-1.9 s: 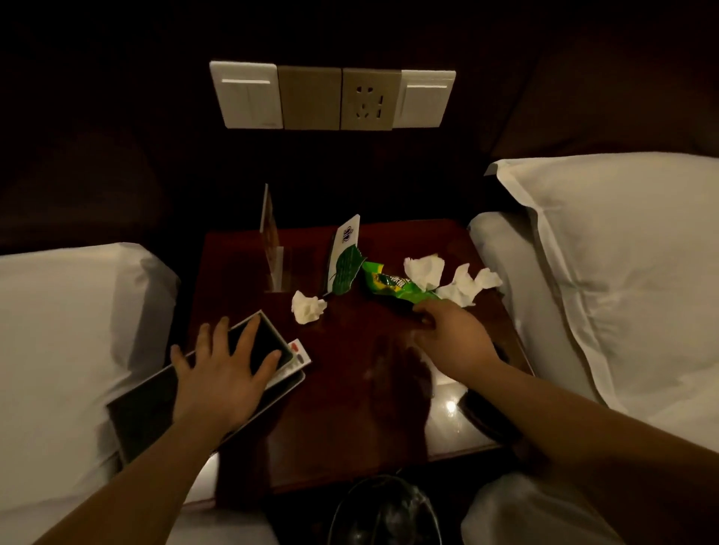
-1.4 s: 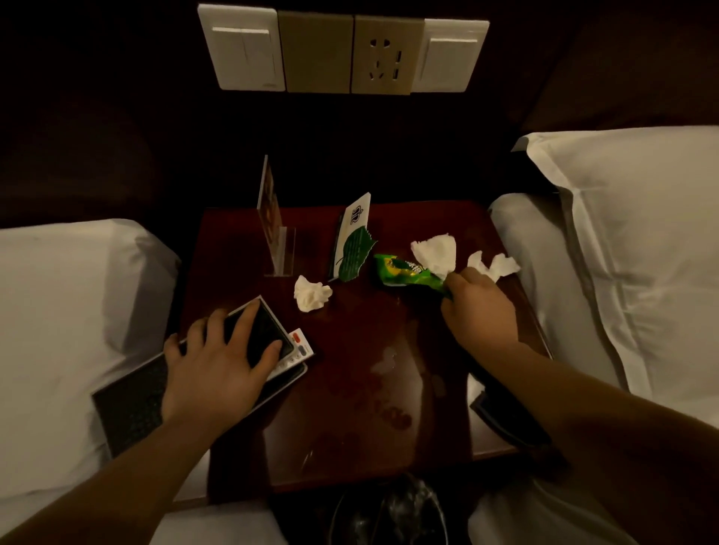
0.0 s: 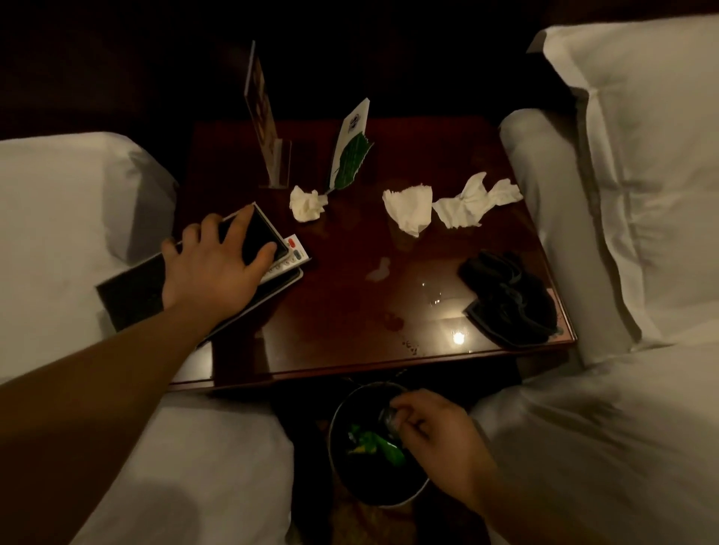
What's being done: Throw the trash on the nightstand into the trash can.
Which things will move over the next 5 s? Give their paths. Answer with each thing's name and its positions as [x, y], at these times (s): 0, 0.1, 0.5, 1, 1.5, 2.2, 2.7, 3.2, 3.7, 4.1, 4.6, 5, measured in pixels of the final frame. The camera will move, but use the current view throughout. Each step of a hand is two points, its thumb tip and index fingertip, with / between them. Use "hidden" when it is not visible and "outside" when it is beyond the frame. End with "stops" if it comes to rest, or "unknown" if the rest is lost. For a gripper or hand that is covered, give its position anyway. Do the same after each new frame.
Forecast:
small crumpled tissue ball: [307, 203] [307, 203] [303, 206] [347, 221] [387, 431] [367, 408] [367, 408] [367, 408] hidden hidden hidden hidden
folded white tissue: [409, 209] [409, 209] [409, 209] [409, 209] [409, 209] [409, 209] [400, 214] [387, 320] [373, 417] [377, 409] stops
long crumpled white tissue: [475, 201] [475, 201] [475, 201] [475, 201] [475, 201] [475, 201] [475, 201] [475, 201] [475, 201] [475, 201] [477, 200] [437, 210]
left hand: [269, 244]/[246, 207] [269, 243]/[245, 207] [268, 243]/[244, 206] [268, 245]/[244, 207] [266, 246]/[260, 215] stops
right hand: [398, 424]/[386, 407] [382, 382]/[373, 364] [318, 218]/[296, 180] [360, 231]/[354, 223] [399, 446]/[386, 431] [407, 240]/[404, 220] [424, 223]/[416, 217] [419, 329]/[408, 327] [401, 434]/[380, 417] [424, 320]/[411, 311] [455, 223]/[453, 203] [447, 217]/[439, 217]

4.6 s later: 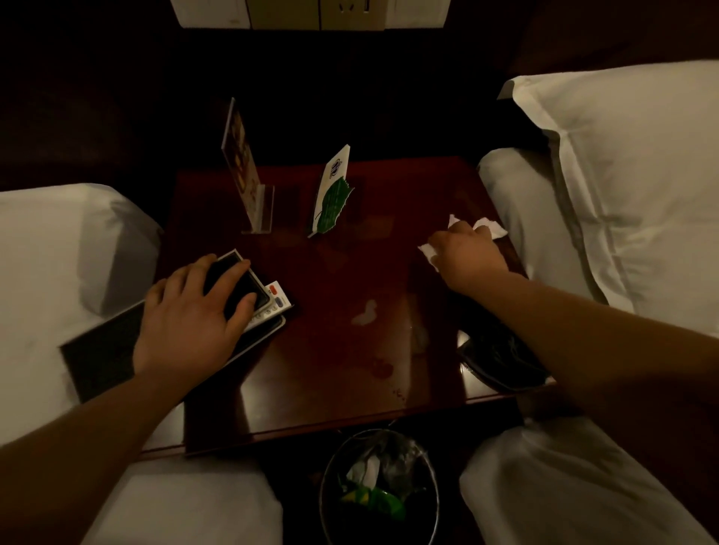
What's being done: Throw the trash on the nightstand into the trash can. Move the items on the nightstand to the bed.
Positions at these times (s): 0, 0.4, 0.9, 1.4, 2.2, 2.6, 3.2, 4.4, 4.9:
long crumpled white tissue: [462, 236] [421, 250] [363, 493] [367, 466] [367, 466] hidden hidden hidden hidden
black folder with white remote: [174, 329] [174, 329] [174, 329] [174, 329] [181, 339] [180, 344] [160, 360] outside hidden
white card with green leaf: [331, 193] [331, 193] [331, 193] [331, 193] [331, 193] [329, 193] [346, 206] outside hidden
left hand: [248, 297]/[240, 266] [249, 297]/[240, 266] [248, 296]/[239, 265] [248, 296]/[240, 263] [182, 354]/[170, 290] [180, 356]/[163, 313] [110, 350]/[119, 344] outside unknown
right hand: [441, 261]/[437, 241] [430, 259]/[423, 260] [378, 505]/[365, 513] [390, 507]/[364, 494] [316, 320]/[300, 301] [319, 204]/[360, 202] [358, 208]/[353, 212] outside unknown

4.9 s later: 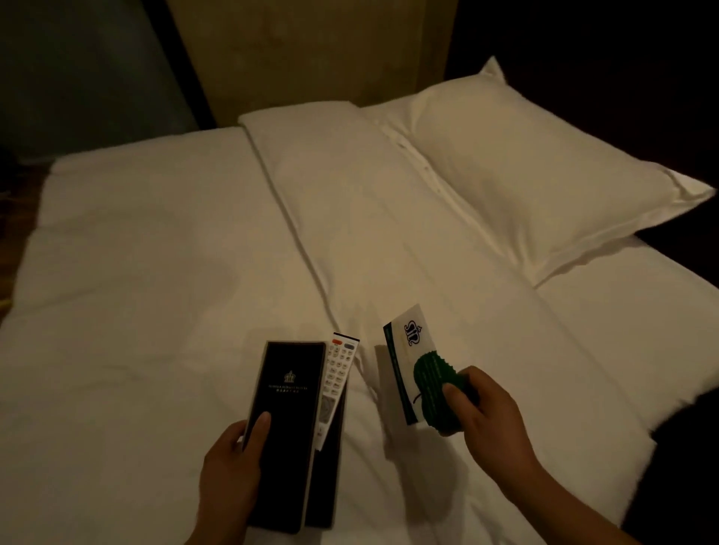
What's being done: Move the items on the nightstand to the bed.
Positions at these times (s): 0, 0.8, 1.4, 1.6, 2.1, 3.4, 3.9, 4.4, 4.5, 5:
black folder with white remote: [295, 433] [171, 411] stops
white card with green leaf: [422, 371] [252, 353] [261, 346] stops
acrylic sign stand with flyer: outside outside outside outside outside outside outside outside outside [478, 399]
left hand: [262, 414]/[266, 427] [134, 403]/[135, 423] [225, 400]/[210, 360] [287, 383]/[269, 342] [484, 404]/[463, 347] outside outside outside outside [478, 402]/[485, 399]
right hand: [447, 387]/[448, 400] [271, 346]/[274, 351] [303, 350]/[308, 325] [347, 349]/[348, 325] [566, 404]/[563, 378] outside outside outside outside [576, 429]/[572, 412]

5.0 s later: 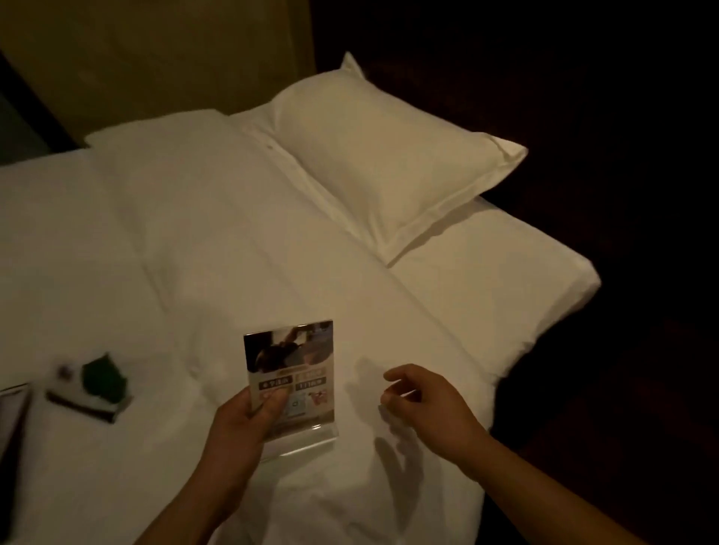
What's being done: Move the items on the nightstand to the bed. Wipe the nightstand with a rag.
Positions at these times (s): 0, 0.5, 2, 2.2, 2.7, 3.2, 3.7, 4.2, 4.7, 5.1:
acrylic sign stand with flyer: [292, 388] [73, 432] outside outside hidden hidden hidden hidden hidden hidden
left hand: [283, 392]/[296, 387] [59, 446]/[72, 430] [188, 408]/[170, 355] [266, 398]/[250, 342] [522, 433]/[502, 369] outside/[700, 424] [676, 491]/[666, 448] [652, 486]/[651, 447] [648, 483]/[650, 445] [638, 480]/[645, 444]
right hand: [384, 394]/[383, 379] [201, 404]/[210, 386] [249, 380]/[255, 359] [315, 379]/[318, 357] [564, 428]/[569, 403] outside outside outside outside outside

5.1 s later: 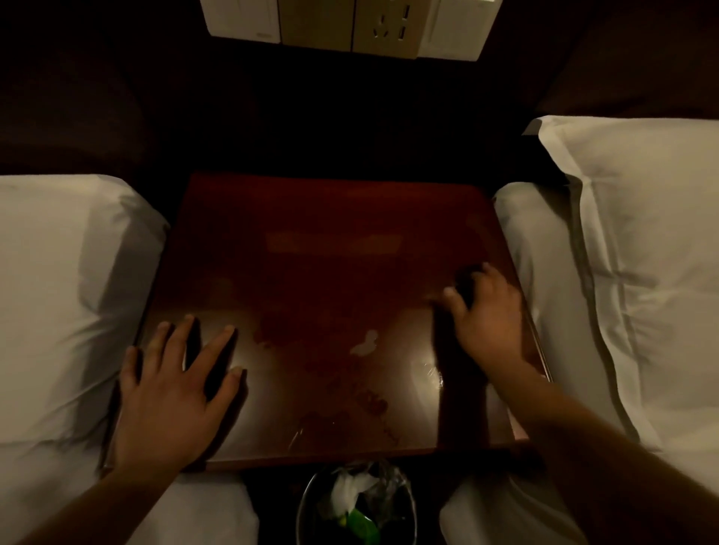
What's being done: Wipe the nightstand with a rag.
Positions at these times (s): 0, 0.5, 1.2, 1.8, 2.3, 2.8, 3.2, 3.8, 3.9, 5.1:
black rag: [470, 292] [448, 385] [475, 330] [368, 375] [373, 309] [376, 261] [348, 273] [437, 297] [453, 305] [409, 343]
left hand: [232, 371]/[225, 331] [233, 371]/[224, 330] [231, 371]/[224, 331] [232, 371]/[224, 331] [234, 370]/[225, 333] [235, 370]/[229, 332] [234, 371]/[229, 334] [212, 367]/[205, 340] [216, 367]/[204, 340] [207, 364]/[207, 331]
right hand: [452, 293]/[470, 280] [440, 348]/[452, 359] [458, 332]/[475, 300] [353, 413]/[351, 380] [361, 300]/[368, 287] [369, 266]/[374, 252] [344, 275]/[357, 253] [434, 305]/[440, 284] [450, 309]/[463, 287] [408, 344]/[417, 324]

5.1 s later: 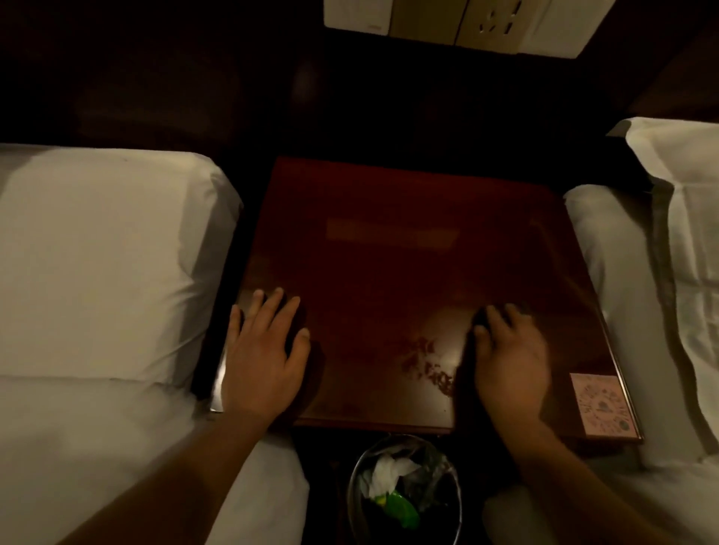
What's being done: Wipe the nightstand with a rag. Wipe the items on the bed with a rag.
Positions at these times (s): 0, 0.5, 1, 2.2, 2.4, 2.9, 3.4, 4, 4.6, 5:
black rag: [492, 328] [364, 358] [424, 353] hidden hidden hidden hidden hidden hidden hidden
left hand: [302, 329]/[296, 301] [263, 329]/[271, 306] [250, 412]/[243, 361] unknown
right hand: [482, 332]/[490, 314] [353, 405]/[346, 375] [417, 360]/[413, 340] unknown

